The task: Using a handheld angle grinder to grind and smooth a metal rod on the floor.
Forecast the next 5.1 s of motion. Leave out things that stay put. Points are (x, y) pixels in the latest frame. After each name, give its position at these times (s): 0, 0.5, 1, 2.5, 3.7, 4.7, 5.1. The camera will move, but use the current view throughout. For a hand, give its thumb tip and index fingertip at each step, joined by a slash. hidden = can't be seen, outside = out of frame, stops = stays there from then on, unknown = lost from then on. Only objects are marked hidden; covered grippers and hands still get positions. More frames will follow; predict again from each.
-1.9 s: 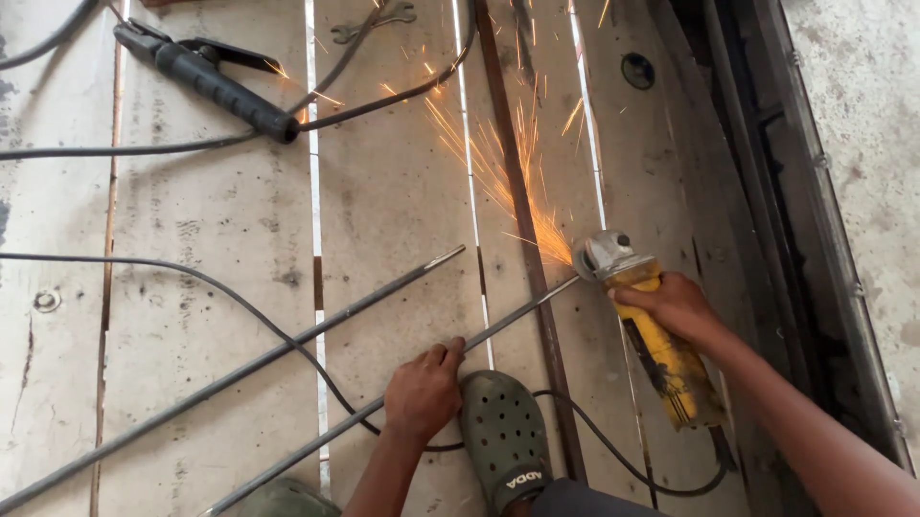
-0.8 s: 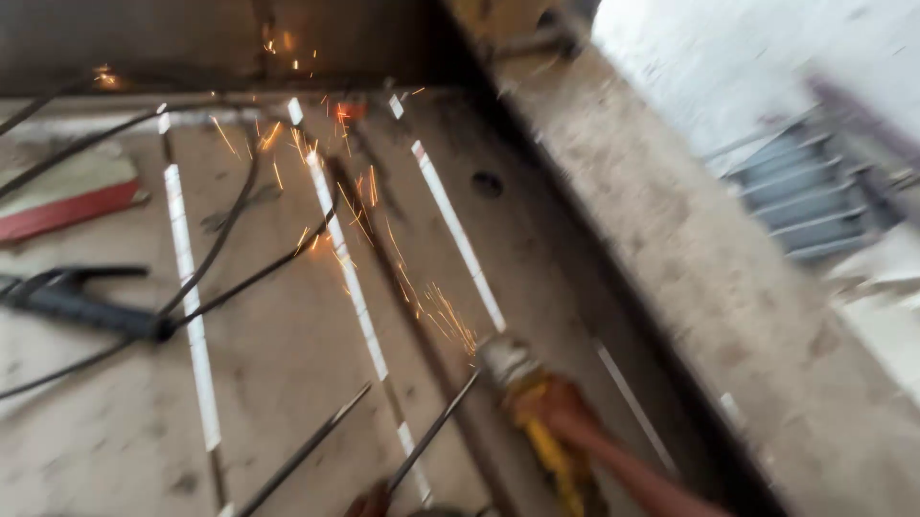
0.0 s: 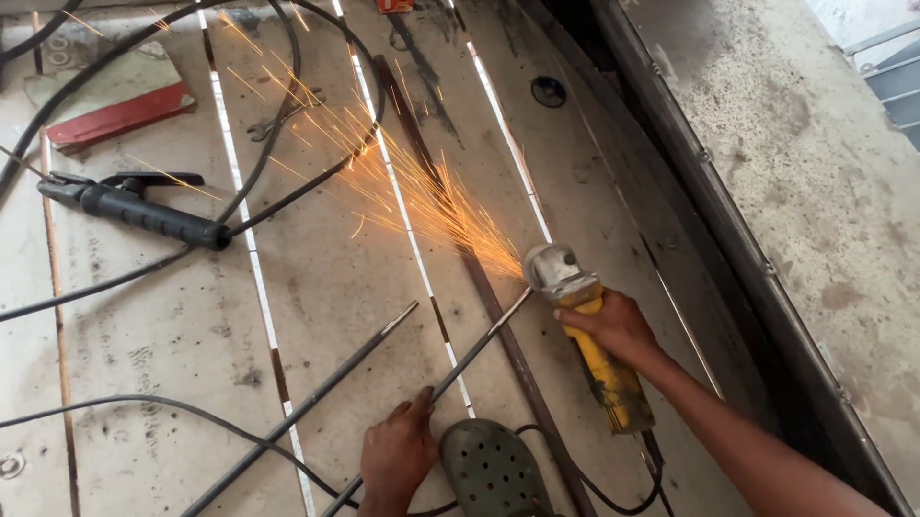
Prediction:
yellow angle grinder: (594, 340) (597, 348) (614, 414) (619, 413) (605, 396) (610, 366) (606, 368)
thin steel rod: (402, 428) (397, 429) (391, 401) (295, 264) (298, 210) stops
thin steel rod: (256, 451) (256, 451) (256, 451) (256, 451) outside (375, 435) (376, 437)
left hand: (426, 413)/(428, 388) (425, 417)/(428, 385) (421, 384)/(425, 362) (334, 226)/(352, 204) outside (441, 389)/(441, 392) (448, 388)/(444, 392)
right hand: (557, 321)/(575, 312) (552, 322)/(573, 319) (602, 361)/(598, 382) (618, 397)/(610, 399) (611, 378)/(593, 391) (577, 336)/(588, 336) (573, 344)/(587, 341)

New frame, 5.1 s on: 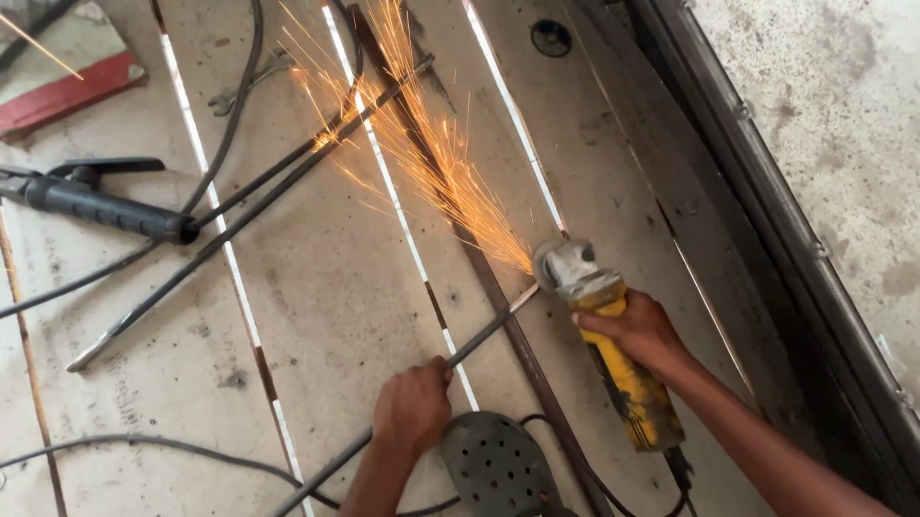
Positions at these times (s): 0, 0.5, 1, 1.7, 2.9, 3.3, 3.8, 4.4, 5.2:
yellow angle grinder: (614, 346) (623, 349) (639, 363) (637, 352) (632, 366) (647, 361) (658, 374) (658, 399) (662, 377)
thin steel rod: (371, 434) (373, 435) (387, 442) (394, 439) (387, 445) (318, 398) (276, 432) (362, 442) (402, 468)
left hand: (445, 377)/(442, 380) (447, 371)/(444, 379) (452, 381)/(446, 384) (460, 381)/(456, 370) (460, 385)/(453, 375) (377, 306)/(371, 300) outside (335, 480)/(333, 467) (428, 454)/(429, 440)
right hand: (577, 323)/(593, 317) (582, 322)/(598, 317) (605, 326)/(615, 330) (604, 323)/(618, 326) (584, 339)/(605, 336) (614, 321)/(629, 332) (632, 331)/(640, 348) (641, 355)/(644, 372) (643, 351)/(647, 350)

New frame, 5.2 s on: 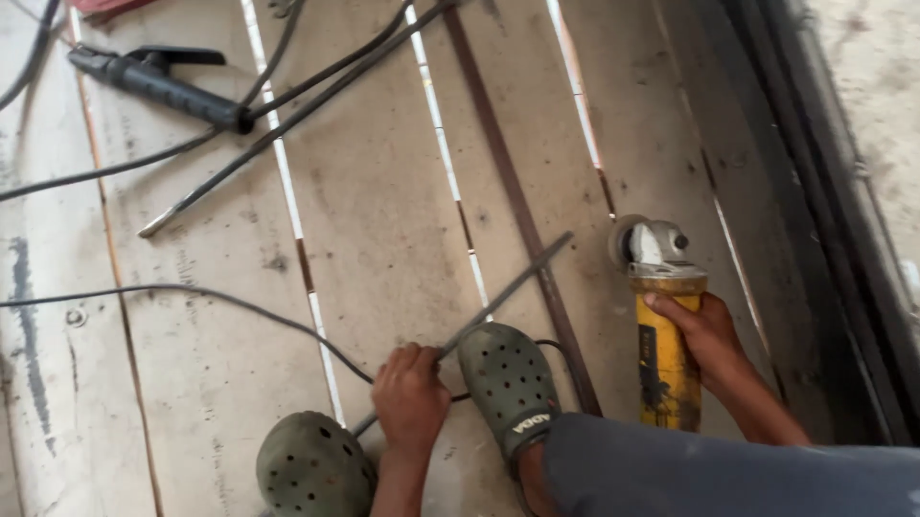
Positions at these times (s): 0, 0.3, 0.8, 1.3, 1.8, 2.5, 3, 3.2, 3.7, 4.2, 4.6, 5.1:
yellow angle grinder: (666, 330) (666, 327) (655, 319) (656, 311) (657, 304) (662, 306) (650, 317) (658, 302) (652, 306) (662, 308) (660, 316) (665, 317)
thin steel rod: (402, 383) (422, 396) (412, 392) (412, 400) (407, 424) stops
left hand: (430, 369)/(433, 358) (445, 379)/(443, 368) (437, 374)/(442, 356) (445, 371)/(450, 357) (729, 348)/(654, 308) (727, 331)/(646, 314) (710, 340)/(634, 318) (710, 334)/(635, 314) (709, 326)/(635, 313) (728, 323)/(663, 305) (729, 347)/(646, 317) (730, 340)/(651, 318)
right hand: (652, 303)/(655, 305) (644, 298)/(652, 296) (630, 294)/(643, 285) (623, 292)/(643, 284) (612, 287)/(634, 271) (601, 287)/(628, 283) (596, 296)/(615, 290) (604, 272)/(625, 275) (587, 284)/(618, 288) (593, 284)/(627, 286) (601, 288)/(626, 289) (605, 294)/(630, 289)

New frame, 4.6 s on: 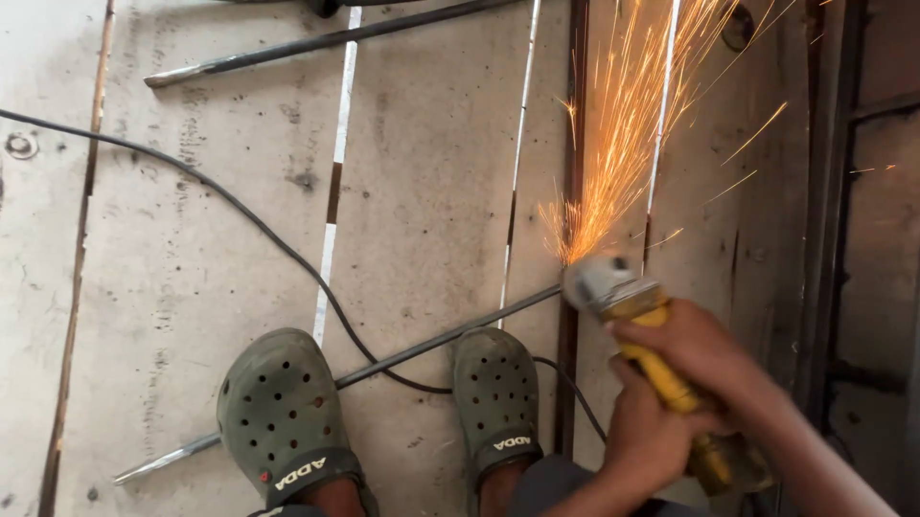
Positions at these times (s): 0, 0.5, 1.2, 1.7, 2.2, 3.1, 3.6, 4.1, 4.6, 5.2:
yellow angle grinder: (661, 371) (668, 373) (716, 341) (715, 337) (719, 331) (695, 333) (693, 340) (702, 349) (654, 348) (637, 350)
left hand: (725, 425)/(641, 366) (738, 420)/(650, 369) (776, 382)/(687, 339) (777, 359)/(695, 329) (783, 357)/(695, 325) (750, 389)/(673, 340) (751, 397)/(671, 341) (770, 387)/(682, 344) (678, 419)/(619, 358) (669, 424)/(602, 351)
right hand: (617, 322)/(632, 331) (619, 328)/(635, 333) (670, 287)/(690, 315) (660, 284)/(686, 308) (660, 283)/(682, 305) (654, 301)/(671, 301) (659, 304)/(674, 309) (656, 303)/(675, 316) (628, 325)/(649, 318) (611, 338)/(635, 322)

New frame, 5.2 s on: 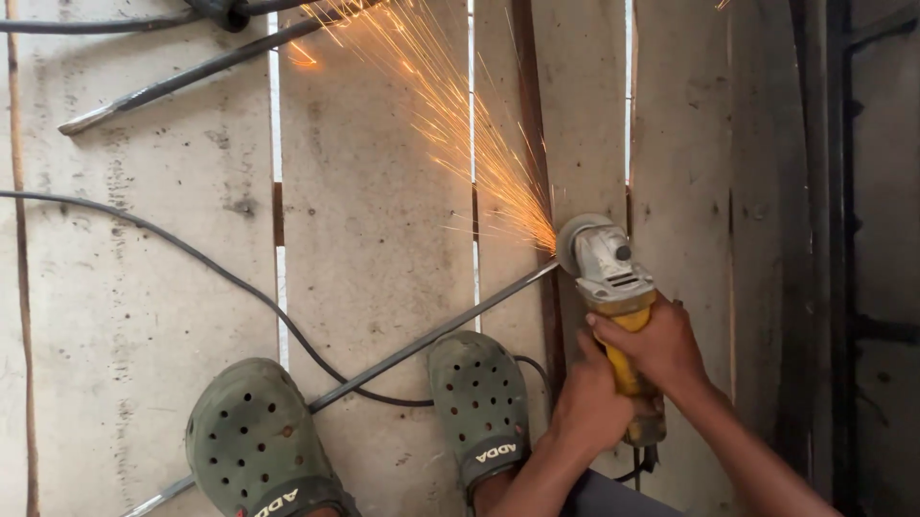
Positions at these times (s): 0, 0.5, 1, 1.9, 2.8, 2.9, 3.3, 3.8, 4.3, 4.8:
yellow angle grinder: (621, 327) (632, 331) (641, 325) (643, 346) (629, 334) (628, 333) (627, 332) (638, 329) (618, 346) (629, 343)
thin steel rod: (338, 392) (338, 392) (338, 392) (380, 385) (376, 388) (376, 388) (376, 388) (380, 388) (373, 386) (361, 388)
left hand: (658, 401)/(586, 333) (657, 405)/(588, 330) (576, 343)/(576, 316) (417, 365)/(430, 342) (659, 401)/(600, 337) (660, 401)/(599, 336) (657, 398)/(598, 335) (441, 328)/(437, 320) (434, 342)/(434, 342) (437, 341)/(436, 339)
right hand: (593, 319)/(618, 298) (608, 315)/(628, 303) (630, 303)/(646, 298) (626, 323)/(637, 315) (608, 328)/(625, 308) (609, 326)/(626, 307) (605, 328)/(622, 309) (616, 315)/(634, 299) (593, 339)/(615, 308) (589, 322)/(613, 306)

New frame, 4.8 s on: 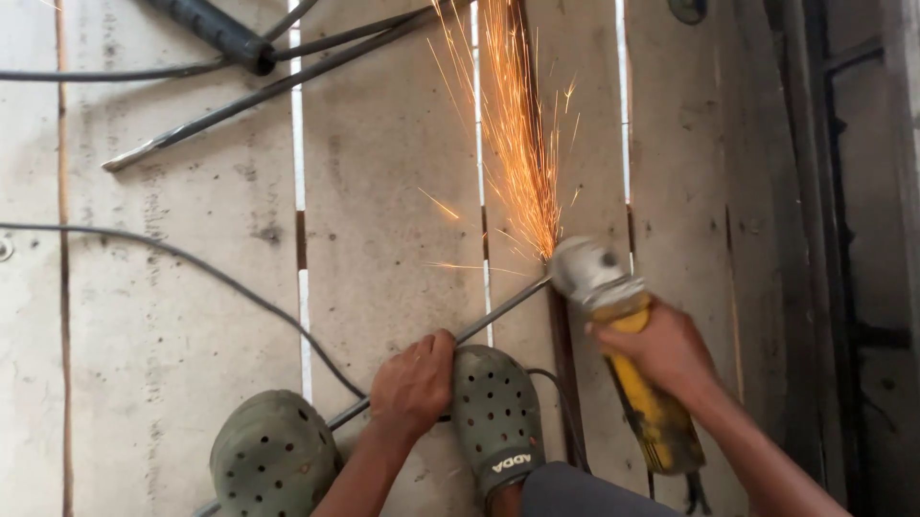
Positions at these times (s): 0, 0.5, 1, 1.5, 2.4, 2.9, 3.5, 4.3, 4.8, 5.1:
yellow angle grinder: (631, 353) (625, 351) (625, 352) (625, 343) (625, 346) (674, 307) (656, 303) (635, 325) (632, 326) (609, 333)
thin steel rod: (369, 402) (366, 398) (361, 396) (356, 398) (368, 389) (380, 377) (378, 376) (362, 380) (350, 385) (350, 384)
left hand: (442, 354)/(441, 352) (441, 354)/(448, 334) (443, 343)/(452, 325) (438, 345)/(450, 326) (434, 349)/(447, 329) (437, 341)/(449, 316) (440, 339)/(451, 316) (441, 328)/(448, 315) stops
right hand: (591, 333)/(614, 317) (580, 327)/(608, 321) (566, 320)/(602, 313) (576, 315)/(607, 316) (589, 325)/(612, 311) (642, 268)/(658, 279) (613, 274)/(639, 277) (588, 298)/(619, 300) (585, 297)/(615, 297) (572, 312)/(598, 306)

